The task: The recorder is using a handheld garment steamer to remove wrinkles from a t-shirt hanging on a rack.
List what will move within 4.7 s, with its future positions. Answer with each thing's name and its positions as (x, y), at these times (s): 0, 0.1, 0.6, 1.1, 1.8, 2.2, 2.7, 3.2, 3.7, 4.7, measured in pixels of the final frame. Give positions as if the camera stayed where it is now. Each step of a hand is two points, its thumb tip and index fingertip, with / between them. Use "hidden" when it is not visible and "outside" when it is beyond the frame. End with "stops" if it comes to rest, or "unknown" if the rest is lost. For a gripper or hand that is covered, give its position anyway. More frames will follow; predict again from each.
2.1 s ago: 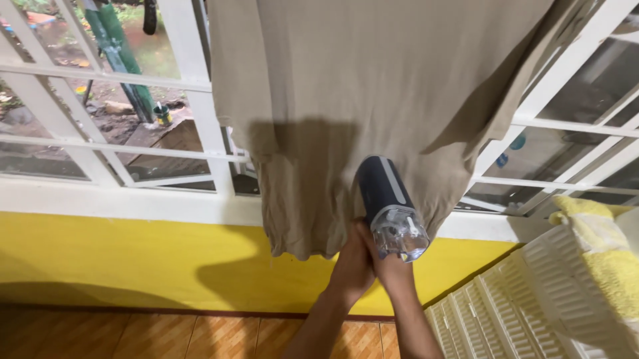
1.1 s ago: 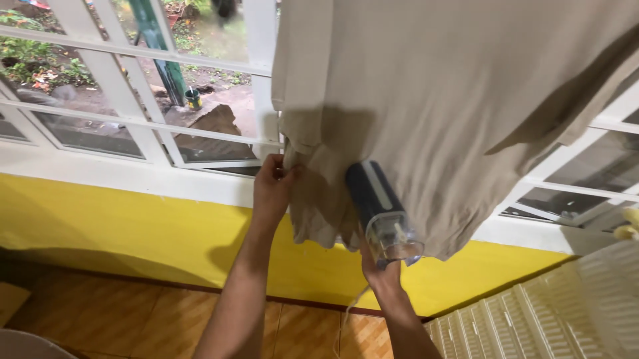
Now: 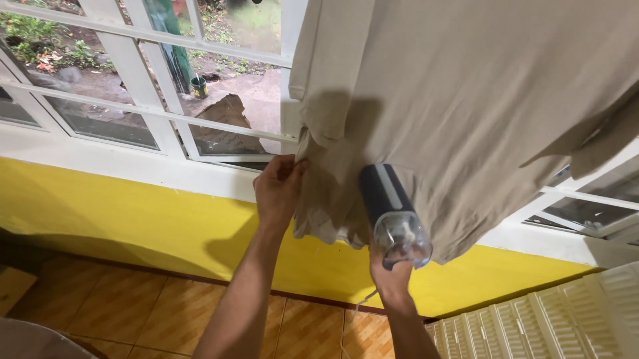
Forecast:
navy handheld garment steamer: (393, 213) (387, 217) (364, 204) (357, 203) (360, 193) (352, 191) (352, 194) (338, 198) (315, 206) (334, 194)
beige t-shirt: (449, 105) (448, 104) (447, 103) (451, 100) (454, 96) (449, 95) (452, 91) (442, 98) (430, 104) (432, 102)
left hand: (303, 163)/(296, 159) (303, 164)/(296, 159) (299, 166)/(293, 160) (296, 172)/(288, 169) (291, 96)/(291, 89) (230, 72)/(238, 72) (296, 120)/(310, 118) (295, 98)/(299, 77) (290, 106)/(294, 88) (292, 96)/(285, 69)
right hand: (374, 238)/(392, 226) (368, 245)/(381, 232) (346, 238)/(356, 228) (336, 233)/(354, 219) (340, 219)/(350, 208) (335, 222)/(345, 209) (333, 219)/(343, 209) (338, 231)/(341, 222) (309, 235)/(320, 225) (323, 232)/(336, 222)

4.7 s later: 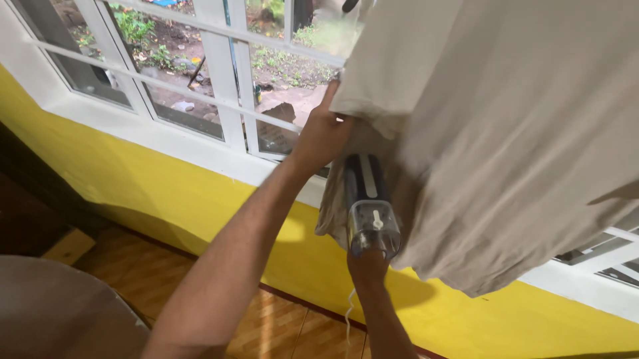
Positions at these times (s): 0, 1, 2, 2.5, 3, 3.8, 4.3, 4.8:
navy handheld garment steamer: (370, 204) (395, 233) (396, 274) (390, 274) (356, 268) (357, 257) (345, 262) (361, 268)
beige t-shirt: (489, 125) (473, 140) (465, 152) stops
left hand: (351, 104)/(349, 79) (332, 192)/(328, 191) (312, 226)/(312, 218) (304, 218)/(305, 214) (297, 215)/(297, 209) (294, 219)/(294, 213) (301, 223)/(299, 219) (297, 218)/(296, 217)
right hand: (355, 240)/(369, 233) (373, 254)/(381, 249) (371, 289)/(386, 284) (371, 293)/(380, 289) (349, 304)/(365, 293) (344, 278)/(353, 267) (336, 289)/(345, 275) (348, 298)/(358, 286)

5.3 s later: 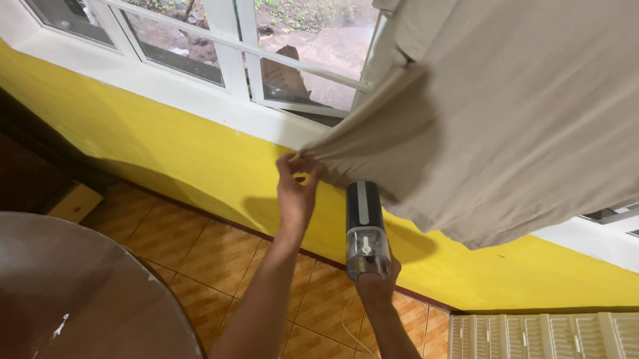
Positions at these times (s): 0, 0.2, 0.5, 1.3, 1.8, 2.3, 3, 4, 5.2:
navy handheld garment steamer: (366, 228) (372, 233) (367, 231) (410, 180) (429, 187) (482, 208) (501, 187) (503, 233) (477, 269)
beige t-shirt: (504, 100) (503, 99) (507, 101) (527, 74) (531, 66) (510, 64) (507, 58) (479, 78) (433, 103)
left hand: (313, 164)/(293, 154) (321, 168)/(305, 161) (316, 169)/(309, 169) (327, 143)/(330, 132) (346, 152)/(323, 131) (386, 153)/(372, 117) (399, 184)/(390, 146) (422, 213)/(407, 179) (425, 248)/(414, 237)
right hand: (368, 250)/(364, 240) (370, 255)/(368, 242) (364, 253)/(363, 241) (401, 217)/(409, 205) (415, 216)/(427, 207) (454, 226)/(473, 214) (459, 211)/(493, 193) (483, 253)/(487, 242) (464, 292)/(486, 278)

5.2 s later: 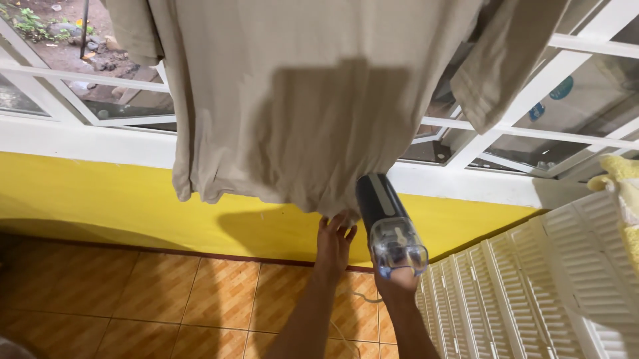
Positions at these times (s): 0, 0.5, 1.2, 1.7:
navy handheld garment steamer: (389, 221) (393, 223) (387, 231) (394, 205)
beige t-shirt: (310, 75) (315, 79) (313, 81) (313, 59)
left hand: (340, 215)/(332, 208) (348, 217)/(350, 212) (348, 222)/(353, 219) (345, 222)/(348, 214)
right hand: (381, 245)/(399, 227) (379, 253)/(390, 241) (374, 255)/(386, 242) (370, 234)/(380, 227)

